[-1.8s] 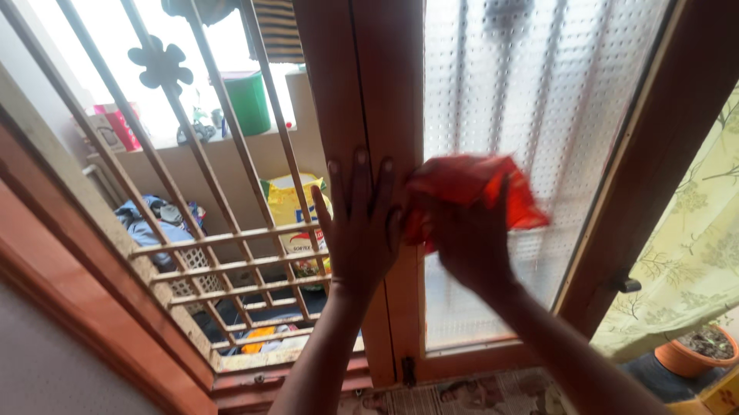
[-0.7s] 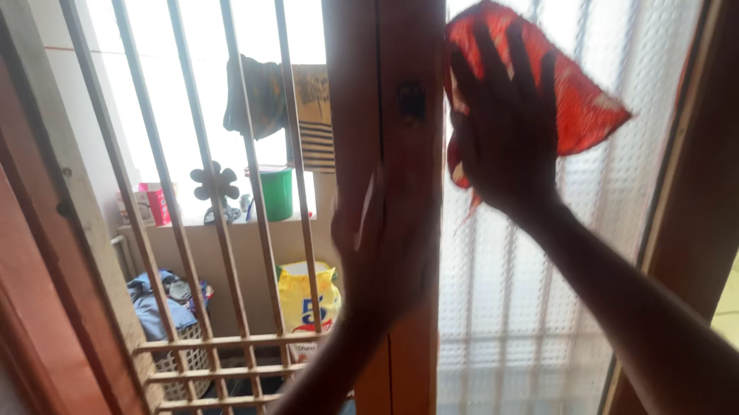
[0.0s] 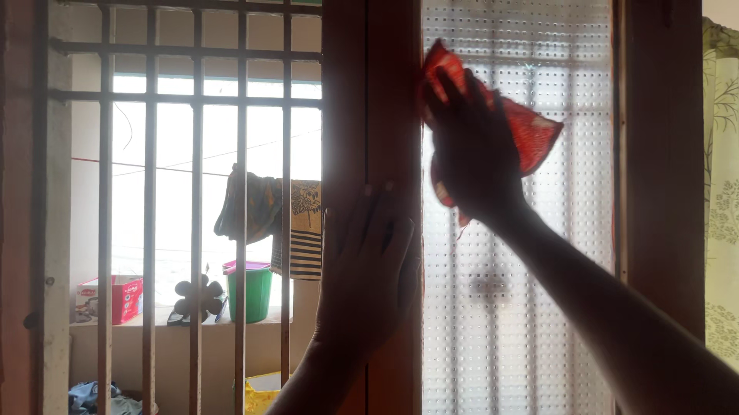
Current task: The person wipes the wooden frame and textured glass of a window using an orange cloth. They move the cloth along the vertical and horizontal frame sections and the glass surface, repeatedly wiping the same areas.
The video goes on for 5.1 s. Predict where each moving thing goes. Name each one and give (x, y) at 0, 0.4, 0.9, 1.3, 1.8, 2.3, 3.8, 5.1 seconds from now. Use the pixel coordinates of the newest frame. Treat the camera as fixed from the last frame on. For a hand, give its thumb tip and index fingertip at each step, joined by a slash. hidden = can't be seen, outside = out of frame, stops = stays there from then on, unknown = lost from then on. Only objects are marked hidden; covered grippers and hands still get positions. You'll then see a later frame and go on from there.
orange cloth: (491, 127) (596, 235) (470, 353) outside outside outside outside outside
left hand: (409, 255)/(404, 208) (412, 259)/(403, 218) (383, 377)/(363, 317) (362, 410)/(300, 352) outside/(297, 383) outside/(277, 407) outside outside
right hand: (445, 137)/(430, 85) (556, 185)/(571, 145) (432, 376)/(429, 319) outside/(419, 408) outside/(500, 414) outside/(574, 412) outside outside

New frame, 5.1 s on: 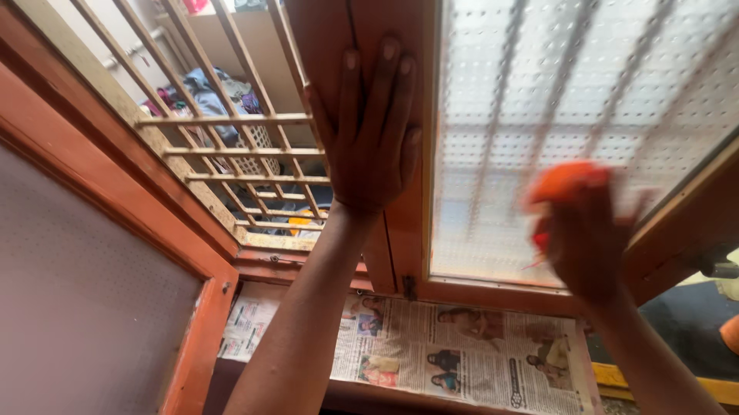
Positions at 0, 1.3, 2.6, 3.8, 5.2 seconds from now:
orange cloth: (566, 202) (414, 273) (569, 242) (336, 263) (365, 365)
wood-framed textured glass window shutter: (87, 294) (87, 294) (87, 294) (87, 294) (116, 206)
left hand: (414, 115)/(406, 60) (347, 212)/(359, 189) (401, 264)/(422, 239) outside (308, 259)/(253, 204)
right hand: (542, 204)/(537, 182) (420, 281)/(414, 273) (536, 217)/(590, 221) (338, 276)/(329, 266) (339, 313)/(347, 312)

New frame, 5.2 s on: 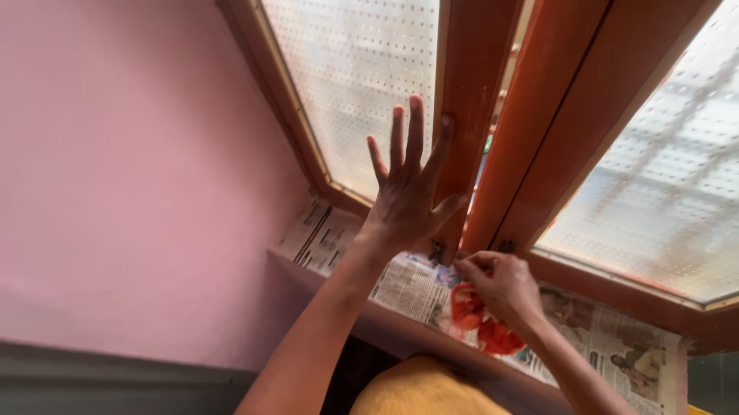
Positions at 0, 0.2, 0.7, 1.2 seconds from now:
orange cloth: (483, 320) (468, 291) (439, 276) (427, 271)
wood-framed textured glass window shutter: (369, 81) (366, 85) (363, 85) (363, 95)
left hand: (467, 197)/(441, 123) (472, 190)/(461, 110) (456, 180)/(462, 104) (451, 174)/(455, 105)
right hand: (463, 264)/(465, 265) (456, 240)/(461, 236) (434, 225)/(443, 247) (436, 230)/(430, 246)

